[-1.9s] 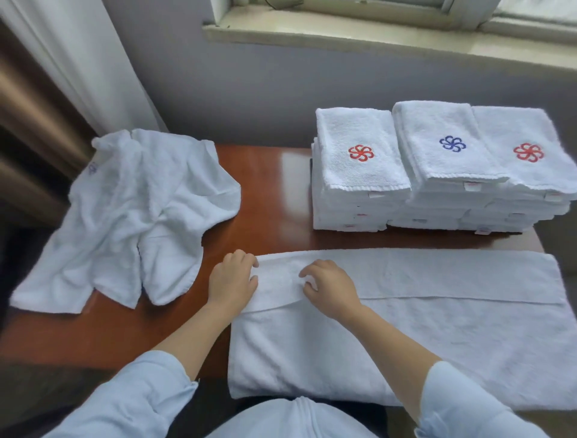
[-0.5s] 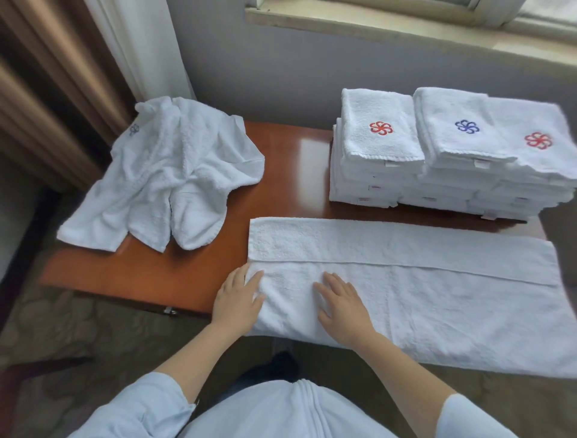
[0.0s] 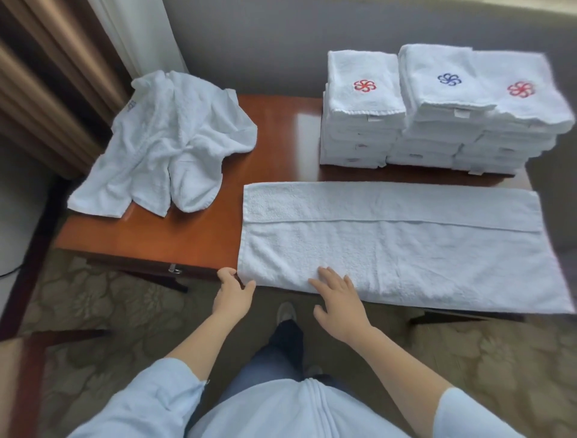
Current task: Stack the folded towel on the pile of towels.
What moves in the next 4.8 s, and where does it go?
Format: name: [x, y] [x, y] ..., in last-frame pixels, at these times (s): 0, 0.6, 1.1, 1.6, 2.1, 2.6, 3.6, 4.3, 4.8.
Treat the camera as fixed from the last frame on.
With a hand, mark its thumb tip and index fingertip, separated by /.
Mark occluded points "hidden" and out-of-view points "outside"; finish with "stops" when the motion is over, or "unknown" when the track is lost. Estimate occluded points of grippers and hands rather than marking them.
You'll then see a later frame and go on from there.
white towel with purple flower emblem: [397, 246] [399, 250] [407, 244] [397, 210] [386, 209] [372, 205] [396, 210] [381, 196] [394, 207]
left hand: [250, 281]/[234, 275] [242, 268]/[255, 264] [259, 241]/[257, 239] [252, 195]/[249, 200] [253, 195]/[254, 186] [334, 202]/[345, 194] [460, 222]/[453, 224] [451, 194]/[449, 190] [435, 226]/[434, 206]
right hand: [318, 301]/[311, 275] [308, 308]/[308, 276] [353, 269]/[346, 267] [353, 194]/[346, 193] [340, 196]/[334, 193] [381, 220]/[384, 203] [537, 251]/[534, 248] [520, 205]/[510, 189] [483, 226]/[473, 204]

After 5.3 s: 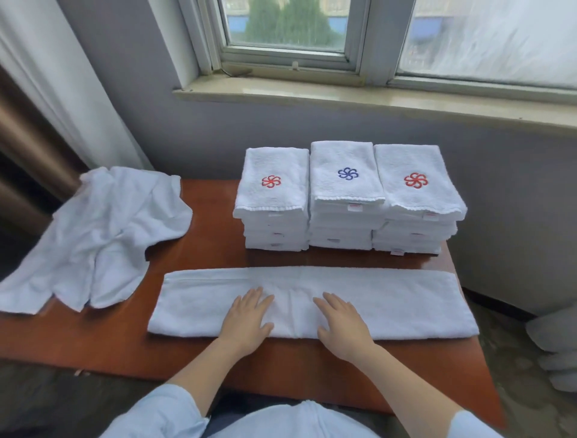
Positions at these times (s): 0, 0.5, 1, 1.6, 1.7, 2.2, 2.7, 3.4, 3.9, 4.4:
white towel with purple flower emblem: [307, 298] [289, 301] [265, 299] [267, 300] [274, 299] [334, 293] [334, 295] [351, 298] [350, 295] [326, 303]
left hand: [270, 318]/[270, 290] [185, 300]/[202, 281] [169, 284]/[188, 263] [221, 255]/[220, 270] [234, 247]/[235, 270] [308, 251]/[308, 274] [322, 253]/[328, 255] [297, 305]/[301, 268] [291, 331]/[309, 281] [249, 340]/[289, 283]
right hand: [321, 324]/[315, 294] [216, 320]/[235, 291] [156, 323]/[186, 298] [204, 309]/[208, 300] [221, 309]/[227, 302] [307, 306]/[315, 293] [338, 303]/[344, 293] [330, 277]/[332, 280] [322, 295]/[336, 279] [298, 332]/[308, 294]

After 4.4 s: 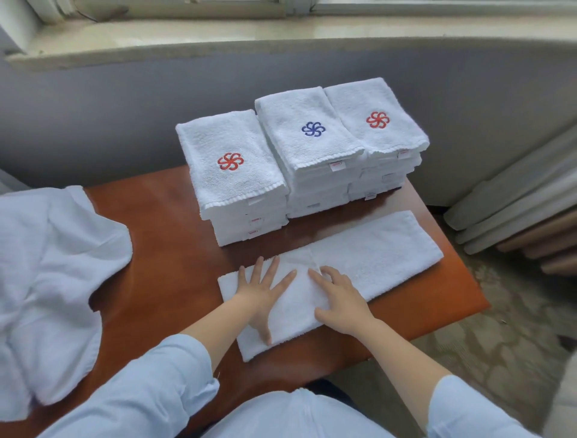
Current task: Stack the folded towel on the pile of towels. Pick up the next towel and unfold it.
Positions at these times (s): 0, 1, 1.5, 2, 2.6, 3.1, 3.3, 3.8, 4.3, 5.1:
white towel with purple flower emblem: [334, 271] [328, 290] [344, 277] [331, 279] [268, 325] [228, 338] [242, 332] [258, 324] [264, 320] [272, 317]
left hand: [270, 340]/[291, 267] [373, 245]/[376, 220] [384, 227]/[391, 216] [389, 218]/[396, 213] [306, 239]/[314, 232] [221, 288]/[226, 288] [203, 305]/[208, 307] [189, 312]/[207, 316] [230, 308]/[254, 300] [225, 336]/[288, 287]
right hand: [317, 310]/[311, 269] [408, 266]/[420, 246] [407, 257]/[418, 237] [418, 255]/[421, 254] [350, 288]/[356, 289] [266, 347]/[266, 346] [253, 365]/[249, 359] [246, 375]/[238, 364] [277, 339]/[289, 312] [251, 372]/[304, 300]

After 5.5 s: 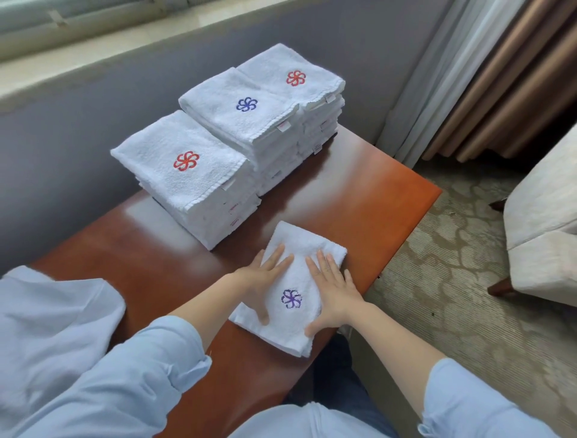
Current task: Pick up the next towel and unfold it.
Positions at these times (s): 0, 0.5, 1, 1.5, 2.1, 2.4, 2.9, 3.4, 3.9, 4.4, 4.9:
white towel with purple flower emblem: [293, 284] [302, 299] [305, 317] [305, 332] [307, 329] [304, 297] [301, 195] [205, 122] [163, 143] [173, 162] [173, 157]
left hand: [265, 326]/[291, 254] [285, 352]/[294, 272] [295, 368]/[294, 294] [280, 356]/[288, 309] [270, 358]/[284, 309] [263, 324]/[277, 277] [260, 224]/[269, 165] [175, 139]/[155, 85] [139, 153]/[105, 111] [156, 176]/[132, 145] [163, 175]/[140, 152]
right hand: [306, 335]/[311, 255] [326, 341]/[322, 280] [327, 351]/[331, 305] [330, 375]/[332, 319] [339, 362]/[331, 310] [338, 328]/[327, 276] [345, 216]/[335, 163] [258, 108]/[224, 63] [210, 115]/[170, 84] [215, 137]/[185, 117] [224, 139]/[196, 120]

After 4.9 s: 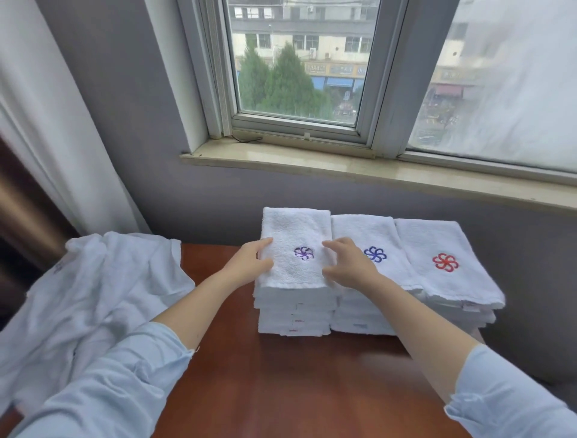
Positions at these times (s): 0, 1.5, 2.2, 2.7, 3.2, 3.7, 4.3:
white towel with dark flower emblem: [90, 294] [90, 294] [59, 295] outside [79, 369] [268, 408] outside
left hand: [267, 262]/[271, 236] [51, 319]/[34, 289] [70, 302]/[71, 288] outside/[3, 284] [60, 284]/[80, 303] [242, 308]/[214, 329] outside
right hand: [328, 269]/[323, 241] [93, 292]/[81, 261] [100, 262]/[97, 257] [60, 253]/[65, 258] [143, 295]/[170, 298] [315, 324]/[336, 343] outside

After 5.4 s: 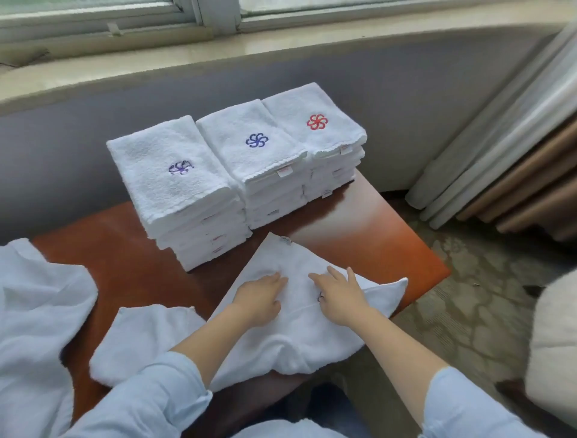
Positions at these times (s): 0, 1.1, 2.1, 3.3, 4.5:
white towel with dark flower emblem: [275, 325] [343, 277] [321, 259] [346, 309] [212, 367]
left hand: [276, 296]/[286, 271] [344, 244]/[347, 229] [184, 313]/[177, 299] [222, 294]/[235, 285] [98, 363]/[92, 373]
right hand: [327, 292]/[311, 270] [386, 244]/[376, 234] [226, 279]/[222, 255] [283, 268]/[293, 272] [120, 425]/[131, 421]

